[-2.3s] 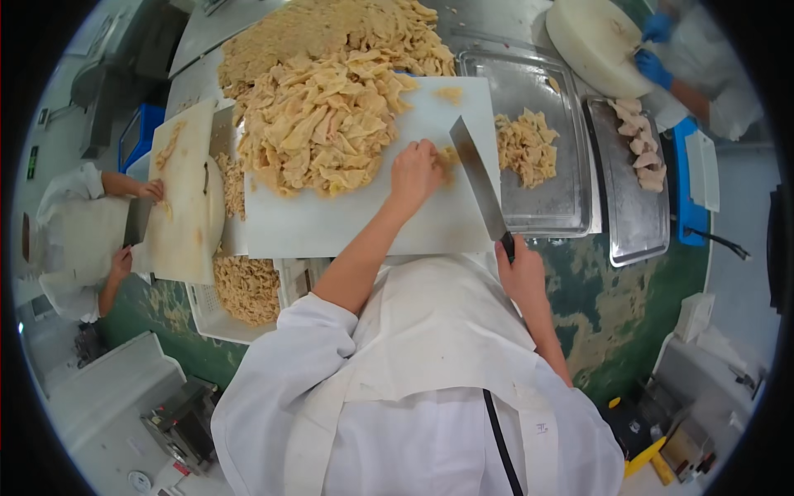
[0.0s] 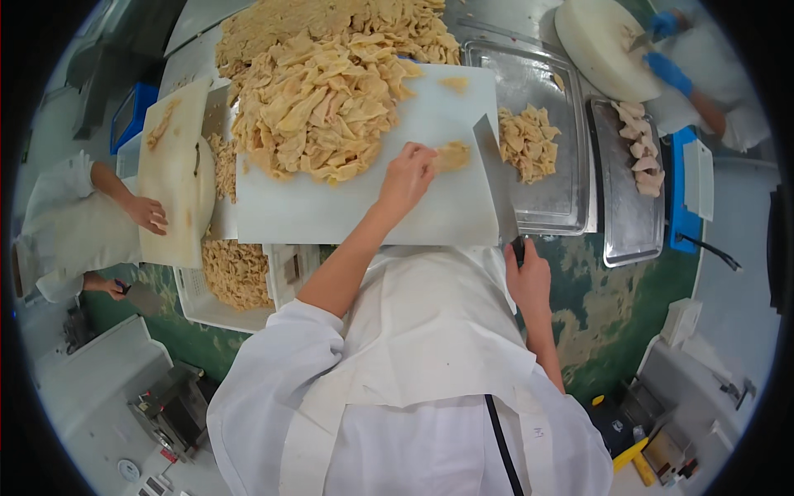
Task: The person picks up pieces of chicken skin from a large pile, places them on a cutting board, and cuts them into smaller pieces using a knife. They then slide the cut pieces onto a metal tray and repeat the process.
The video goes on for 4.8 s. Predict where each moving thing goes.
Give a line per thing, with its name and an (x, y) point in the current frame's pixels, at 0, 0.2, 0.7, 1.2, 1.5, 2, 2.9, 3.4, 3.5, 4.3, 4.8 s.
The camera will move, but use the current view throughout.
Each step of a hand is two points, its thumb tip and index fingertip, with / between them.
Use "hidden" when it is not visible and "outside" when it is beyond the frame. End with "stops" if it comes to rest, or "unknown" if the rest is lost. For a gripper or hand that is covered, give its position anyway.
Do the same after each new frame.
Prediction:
cleaver with black handle: (499, 186) (488, 175) (463, 198) (496, 181) (474, 171) (463, 189) (432, 208) (483, 178) (466, 181) (480, 176) (493, 172)
broad chicken skin piece: (450, 156) (447, 157) (474, 147) hidden hidden hidden hidden hidden hidden hidden hidden
chicken skin strip: hidden hidden (364, 157) (446, 145) (431, 155) (416, 163) (428, 158) hidden hidden hidden hidden
long yellow chicken skin strip: hidden hidden hidden (323, 195) (323, 195) (323, 195) (371, 151) (429, 160) (425, 161) (443, 154) (450, 154)
left hand: (433, 167)/(435, 157) (427, 166)/(426, 160) (359, 170)/(358, 162) (445, 162)/(441, 145) (422, 170)/(414, 151) (405, 174)/(404, 169) (383, 150)/(377, 145) (420, 174)/(410, 154) (404, 179)/(400, 166) (421, 174)/(421, 170) (427, 177)/(425, 170)
right hand: (510, 246)/(518, 252) (506, 243)/(514, 248) (493, 258)/(503, 260) (509, 241)/(518, 246) (503, 234)/(512, 238) (492, 246)/(505, 248) (466, 258)/(477, 260) (503, 247)/(512, 253) (488, 252)/(498, 257) (495, 247)/(506, 252) (507, 243)/(516, 250)

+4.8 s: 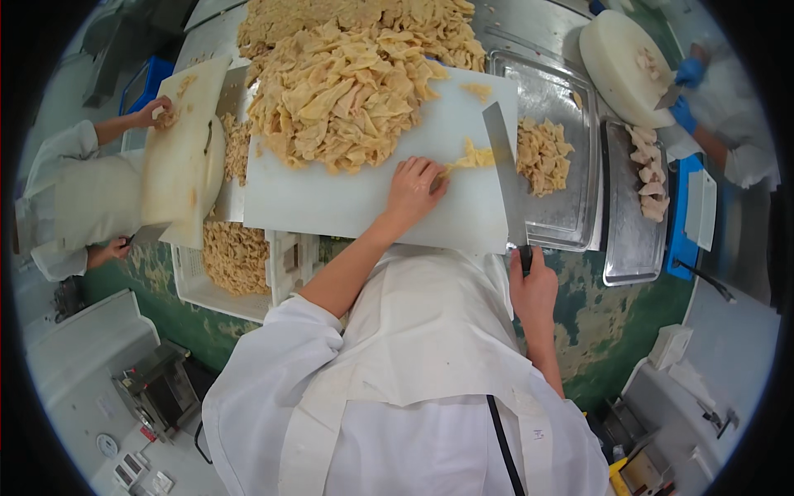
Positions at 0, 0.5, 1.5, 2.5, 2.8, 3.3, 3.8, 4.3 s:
cleaver with black handle: (509, 181) (503, 188) (524, 192) (466, 203) (467, 206) (521, 196) (516, 194) (523, 194)
pinkish chicken skin strip: hidden hidden (446, 116) (451, 172) (493, 167) hidden hidden hidden
pale chicken skin piece: hidden hidden hidden hidden hidden hidden (413, 164) (392, 176)
left hand: (442, 179)/(440, 172) (439, 180)/(440, 175) (455, 124)/(453, 118) (428, 184)/(428, 179) (423, 131)/(424, 125) (475, 109)/(466, 101) (386, 179)/(379, 173) (476, 146)/(476, 141)
right hand: (515, 253)/(523, 260) (513, 257)/(521, 262) (528, 252)/(533, 258) (484, 264)/(494, 269) (488, 272)/(498, 274) (521, 254)/(526, 258) (518, 252)/(523, 257) (524, 250)/(527, 256)

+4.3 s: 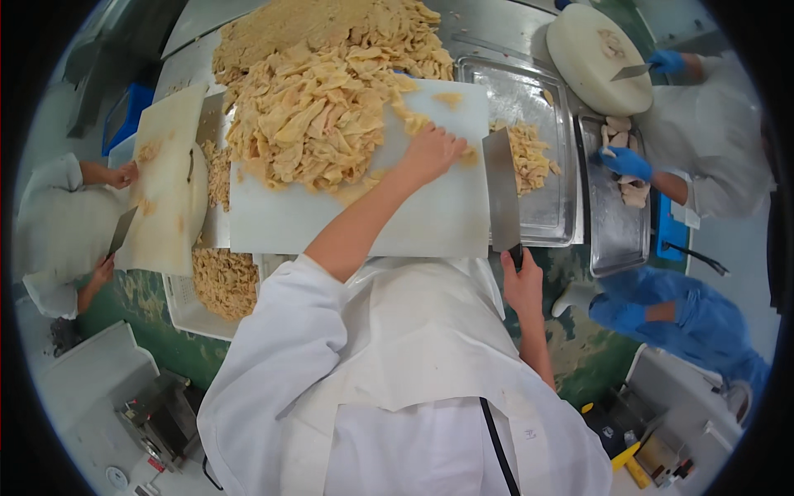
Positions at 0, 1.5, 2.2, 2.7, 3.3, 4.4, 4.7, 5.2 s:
cleaver with black handle: (502, 196) (487, 202) (471, 195) (472, 197) (491, 193) (455, 189) (476, 197) (505, 185)
pale chicken skin piece: (359, 190) (359, 190) (359, 190) (383, 177) (452, 157) (413, 173) (396, 175) hidden
long chicken skin strip: (411, 119) (415, 120) (437, 164) (423, 174) hidden hidden hidden hidden
left hand: (453, 153)/(453, 147) (418, 124)/(410, 114) (416, 182)/(415, 174) (374, 188)/(372, 180) (443, 163)/(444, 157) (403, 183)/(403, 179) (401, 168)/(398, 166) (412, 78)/(411, 79)
right hand: (508, 250)/(512, 256) (498, 262)/(506, 264) (491, 255)/(500, 259) (489, 260)/(499, 265) (505, 250)/(512, 255) (479, 257)/(489, 263) (489, 263)/(498, 267) (509, 245)/(516, 244)

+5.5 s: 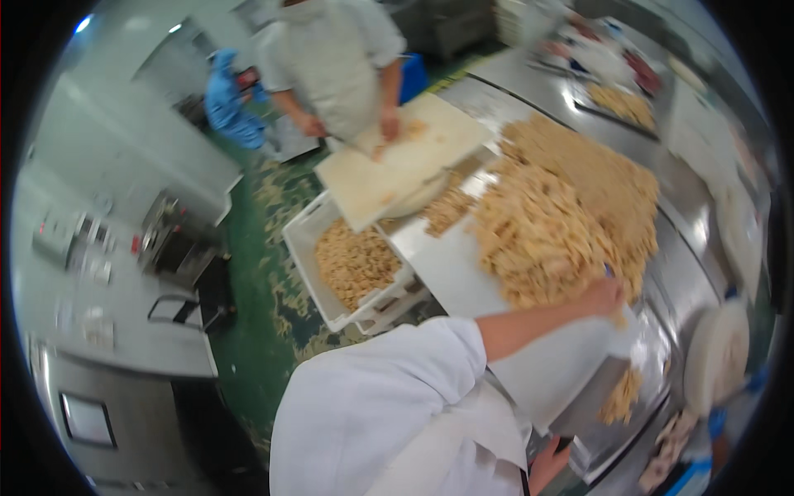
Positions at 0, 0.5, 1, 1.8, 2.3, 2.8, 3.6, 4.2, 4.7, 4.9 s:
cleaver with black handle: (586, 402) (590, 394) (587, 408) (558, 391) (588, 403) (580, 400) (584, 398) (587, 402) (562, 398) (596, 413)
flat chicken skin piece: (614, 304) (595, 334) (573, 363) (562, 355) hidden hidden hidden hidden hidden hidden
yellow chicken skin piece: hidden hidden hidden hidden hidden (607, 293) (561, 356) (562, 360) (551, 363) (572, 365)
left hand: (619, 294)/(614, 296) (564, 350)/(567, 344) (557, 359)/(560, 346) (543, 340)/(547, 337) (549, 275)/(550, 266) (597, 302)/(588, 306) (556, 349)/(557, 343) (545, 356)/(554, 356) (543, 359)/(548, 354) (567, 371)/(570, 359)
right hand: (558, 437)/(571, 432) (561, 429)/(579, 424) (558, 447)/(555, 451) (533, 436)/(536, 445) (555, 439)/(555, 446) (549, 440)/(544, 447) (556, 442)/(557, 450) (556, 441)/(553, 451) (537, 443)/(538, 451) (560, 448)/(558, 456)

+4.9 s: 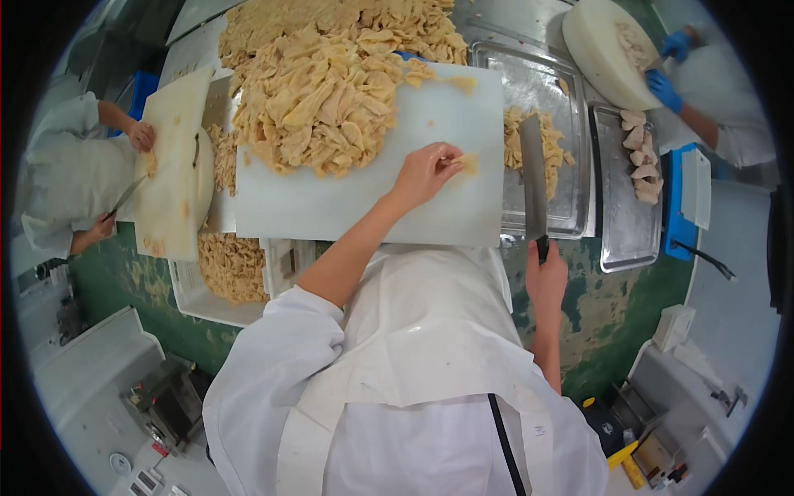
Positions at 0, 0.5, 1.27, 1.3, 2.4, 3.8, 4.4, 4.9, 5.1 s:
cleaver with black handle: (535, 184) (491, 170) (464, 182) (465, 182) (498, 175) (474, 198) (454, 196) (514, 190) (512, 188)
yellow chicken skin piece: (463, 162) (455, 148) (436, 156) (435, 157) (440, 146) (460, 165) hidden hidden hidden
ragged chicken skin piece: (417, 73) (417, 73) (417, 73) (417, 73) (417, 73) (417, 73) (422, 65) (453, 121) (473, 139)
left hand: (463, 172)/(456, 158) (429, 166)/(427, 156) (424, 163)/(420, 159) (427, 161)/(424, 158) (432, 154)/(433, 135) (445, 167)/(443, 164) (433, 75)/(438, 66) (453, 102)/(450, 103) (459, 129)/(455, 127)
right hand: (531, 242)/(538, 249) (509, 239)/(519, 245) (490, 243)/(502, 248) (489, 243)/(502, 249) (496, 234)/(508, 237) (497, 262)/(511, 267) (479, 256)/(489, 257) (517, 250)/(524, 256) (514, 246)/(519, 253)

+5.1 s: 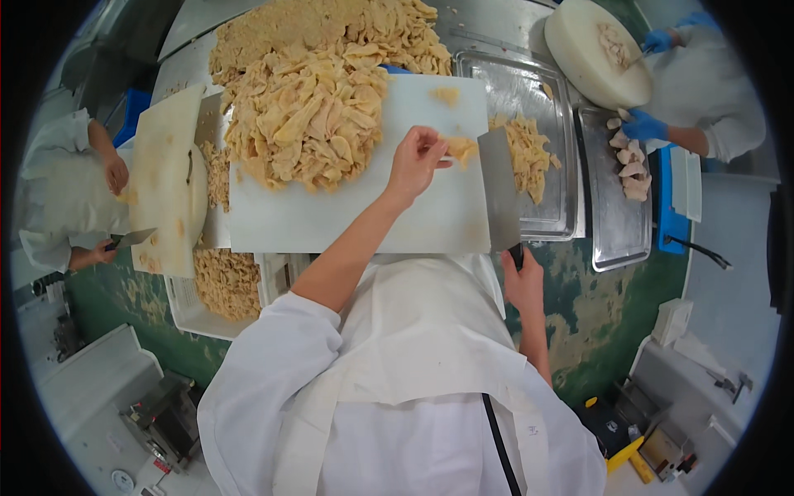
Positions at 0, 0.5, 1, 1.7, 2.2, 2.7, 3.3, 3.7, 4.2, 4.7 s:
cleaver with black handle: (500, 195) (479, 194) (507, 192) (472, 198) (457, 201) (455, 165) (515, 181) (490, 187) (494, 186) (497, 184)
ragged chicken skin piece: (459, 149) (442, 165) (476, 147) (448, 175) (444, 176) (434, 190) hidden hidden hidden hidden
left hand: (445, 140)/(441, 138) (429, 169)/(430, 159) (465, 152)/(464, 144) (437, 178)/(436, 177) (432, 192)/(430, 187) (426, 188)/(423, 184) (373, 90)/(377, 90) (352, 89)/(353, 86) (223, 99)/(250, 84) (187, 128)/(213, 105)
right hand: (505, 252)/(510, 259) (495, 258)/(504, 265) (507, 254)/(512, 264) (493, 254)/(504, 258) (491, 257)/(503, 258) (482, 218)/(494, 221) (521, 239)/(529, 243) (502, 244)/(510, 247) (504, 242)/(511, 244) (508, 241)/(514, 242)

